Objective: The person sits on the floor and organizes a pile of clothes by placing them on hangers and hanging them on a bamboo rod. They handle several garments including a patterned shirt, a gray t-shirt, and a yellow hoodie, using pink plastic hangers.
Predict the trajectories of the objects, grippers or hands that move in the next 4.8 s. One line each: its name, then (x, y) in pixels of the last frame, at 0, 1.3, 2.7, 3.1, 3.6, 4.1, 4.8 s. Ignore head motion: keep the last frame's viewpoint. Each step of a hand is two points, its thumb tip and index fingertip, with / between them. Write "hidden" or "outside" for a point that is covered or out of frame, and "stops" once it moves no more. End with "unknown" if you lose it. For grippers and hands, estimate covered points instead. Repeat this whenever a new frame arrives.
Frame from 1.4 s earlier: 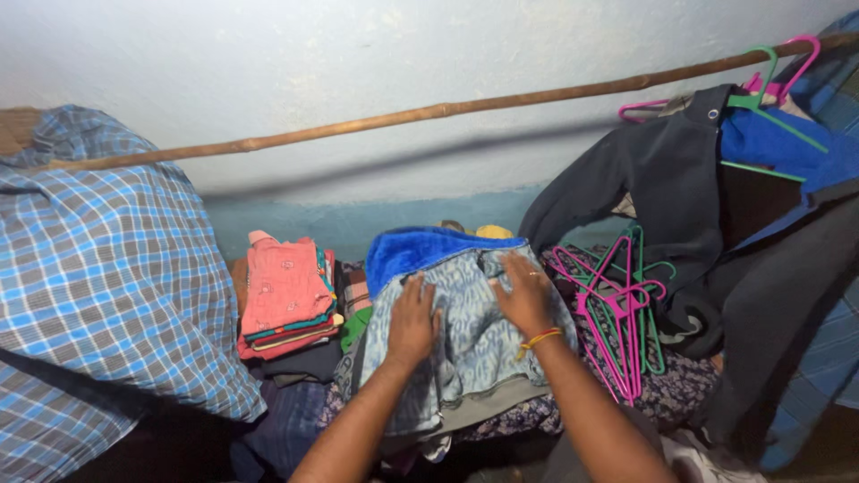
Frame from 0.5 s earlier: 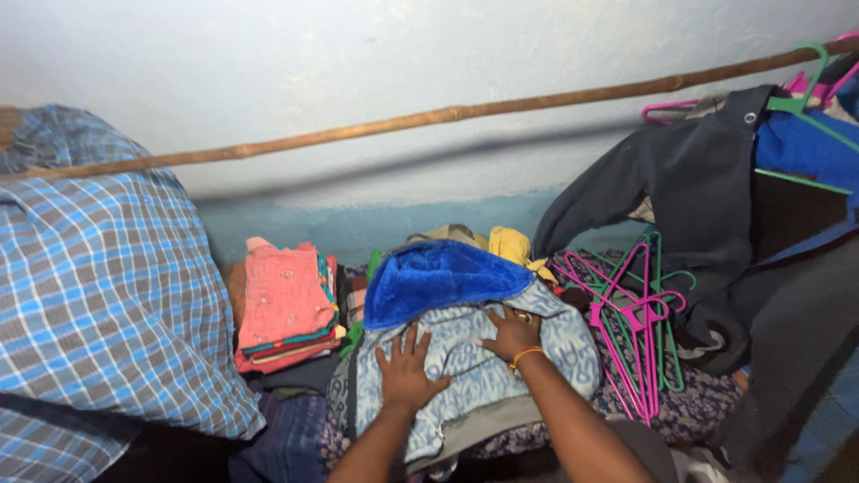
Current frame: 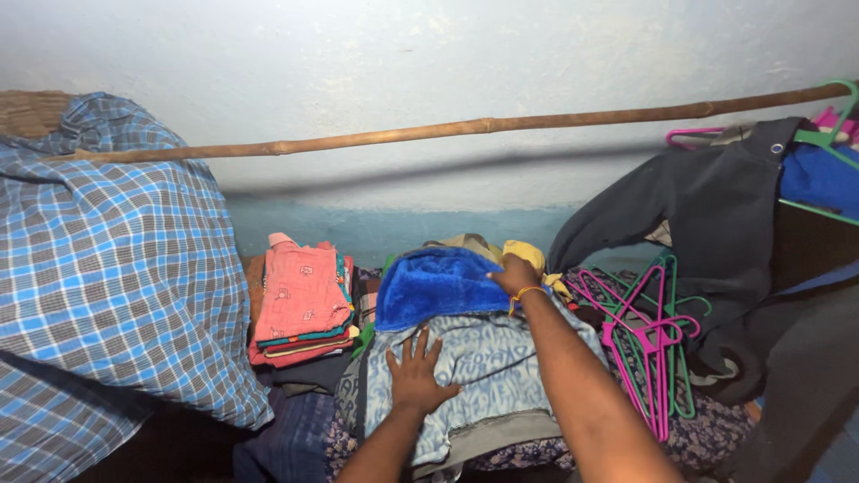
pink plastic hanger: (640, 342) (640, 342) (635, 341) (650, 349) (662, 324) (524, 335) (492, 327)
left hand: (458, 393)/(438, 340) (466, 307)/(444, 275) (490, 405)/(485, 376) (491, 406)/(486, 377) (486, 405)/(479, 371) (397, 341)/(359, 335) (434, 322)/(420, 297)
right hand: (486, 273)/(498, 258) (518, 243)/(528, 231) (646, 371)/(658, 366) (667, 362)/(671, 357) (688, 344)/(695, 339) (561, 316)/(554, 311) (515, 312)/(514, 303)

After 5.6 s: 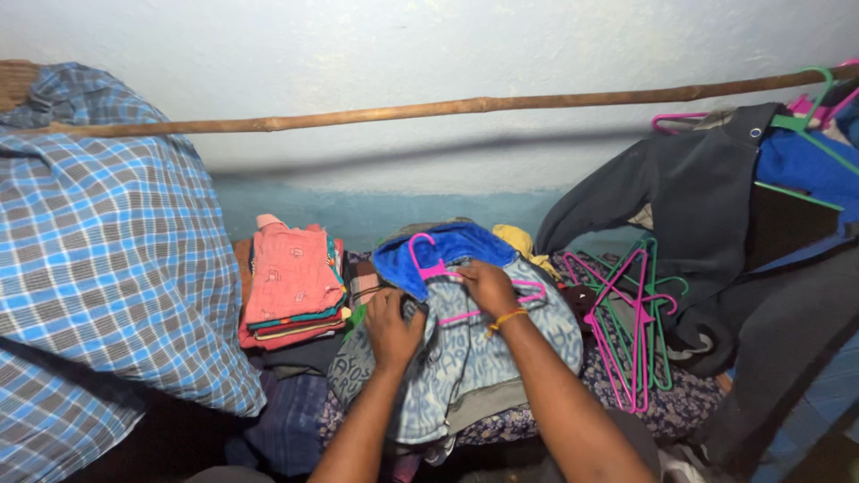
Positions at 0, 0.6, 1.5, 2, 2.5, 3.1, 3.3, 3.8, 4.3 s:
gray patterned hoodie with blue hood lining: (456, 329) (457, 332) (438, 330) (441, 335) (442, 336) (443, 327) (438, 333) (437, 331) (433, 324)
pink plastic hanger: (446, 293) (433, 299) (422, 298) (414, 317) (407, 310) (406, 315) (412, 315) (418, 314) (416, 306)
left hand: (419, 310)/(402, 292) (436, 307)/(428, 294) (474, 314)/(470, 308) (478, 324)/(476, 309) (461, 318)/(457, 300) (459, 337)/(459, 314) (473, 350)/(457, 333) (381, 300)/(354, 299) (377, 290)/(383, 290)
right hand: (461, 277)/(458, 270) (477, 278)/(470, 274) (490, 332)/(491, 327) (479, 377)/(480, 373) (531, 321)/(546, 298) (587, 266)/(575, 255) (578, 304)/(576, 295) (455, 275)/(457, 271) (422, 299)/(424, 287)

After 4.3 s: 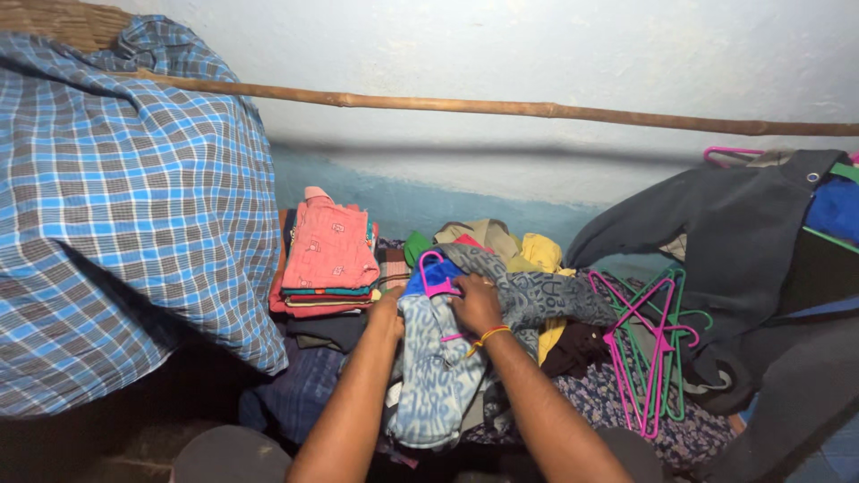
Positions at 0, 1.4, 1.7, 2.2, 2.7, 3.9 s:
gray patterned hoodie with blue hood lining: (454, 329) (481, 348) (489, 351) (502, 324) (489, 316) (454, 330)
pink plastic hanger: (444, 307) (497, 303) (504, 310) (499, 292) (491, 268) (460, 286)
left hand: (406, 285)/(411, 286) (449, 309)/(442, 277) (446, 322)/(453, 278) (419, 304)/(433, 254) (433, 287)/(445, 248) (401, 379)/(377, 362)
right hand: (450, 301)/(454, 290) (505, 299)/(511, 294) (539, 271)/(552, 253) (635, 246)/(635, 214) (555, 256)/(560, 229) (478, 410)/(481, 406)

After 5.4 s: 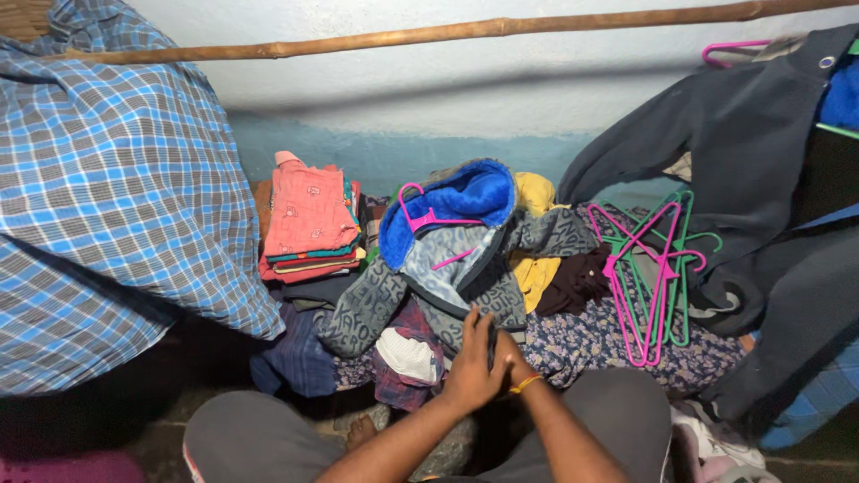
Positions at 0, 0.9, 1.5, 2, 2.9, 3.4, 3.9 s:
gray patterned hoodie with blue hood lining: (450, 266) (452, 277) (452, 266) (450, 283) (449, 279) (439, 280) (427, 287)
pink plastic hanger: (436, 235) (442, 244) (444, 221) (439, 246) (425, 252) stops
left hand: (505, 357)/(485, 313) (408, 242)/(414, 229) (418, 206)/(408, 201) (414, 235)/(413, 217) (474, 369)/(473, 350) (472, 368)/(470, 345) (434, 309)/(429, 307)
right hand: (474, 338)/(468, 331) (478, 352)/(468, 338) (471, 355)/(472, 350) (482, 404)/(495, 416) (486, 365)/(500, 321) (456, 318)/(477, 312) (468, 293)/(476, 298)

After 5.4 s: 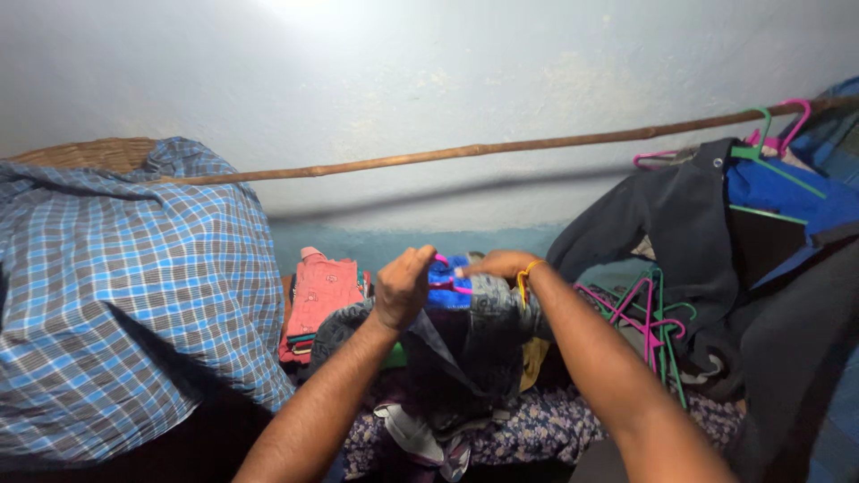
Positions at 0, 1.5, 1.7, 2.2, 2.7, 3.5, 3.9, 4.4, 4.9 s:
gray patterned hoodie with blue hood lining: (456, 335) (463, 297) (456, 296) (491, 308) (550, 289) (664, 271) (685, 240) (697, 253) (695, 255)
pink plastic hanger: (450, 286) (448, 264) (450, 262) (485, 244) (551, 231) (662, 210) (690, 174) (711, 193) (714, 199)
left hand: (430, 256)/(433, 250) (432, 185)/(404, 198) (446, 174)/(416, 186) (430, 216)/(412, 226) (503, 260)/(499, 229) (665, 283)/(654, 238) (681, 274)/(673, 239) (638, 316)/(638, 297) (556, 405)/(555, 385)
right hand: (461, 269)/(467, 274) (525, 246)/(512, 226) (528, 248)/(516, 223) (561, 246)/(552, 214) (608, 252)/(615, 226) (714, 220)/(728, 210) (745, 182)/(762, 170) (765, 220)/(780, 212) (782, 228)/(802, 214)

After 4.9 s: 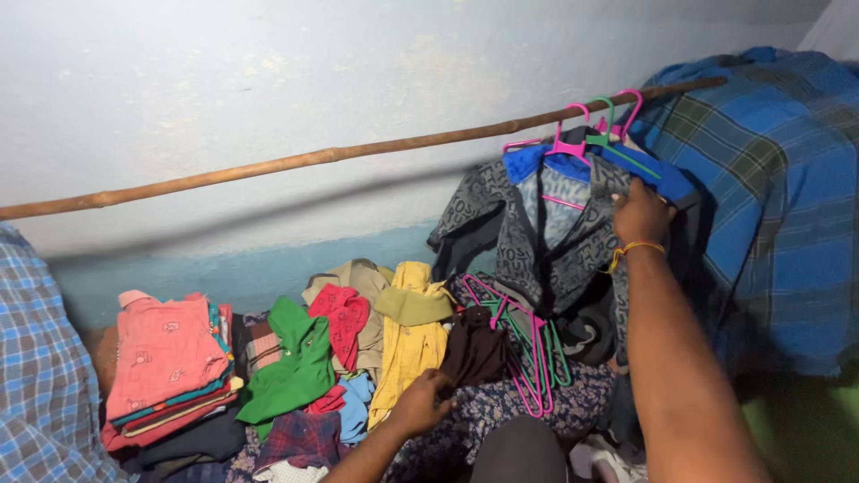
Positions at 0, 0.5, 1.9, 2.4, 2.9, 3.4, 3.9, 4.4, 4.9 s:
yellow shirt: (409, 345) (409, 345) (409, 345) (409, 345) (407, 326) (408, 323) (415, 319) (414, 317) (333, 321)
olive-green garment: (413, 306) (413, 306) (413, 306) (423, 323) (425, 338) stops
left hand: (452, 405)/(449, 383) (430, 430)/(419, 395) (425, 426)/(413, 396) (429, 424)/(417, 393) (398, 395)/(395, 385) (364, 385)/(345, 353) (396, 359)/(392, 352) (404, 352)/(392, 347) (284, 351)/(264, 347)
right hand: (621, 196)/(634, 182) (484, 248)/(482, 240) (418, 263)/(426, 264) (429, 348)/(440, 333) (419, 366)/(422, 349) (382, 400)/(397, 363) (387, 402)/(391, 364) (396, 405)/(399, 379) (384, 404)/(397, 376)

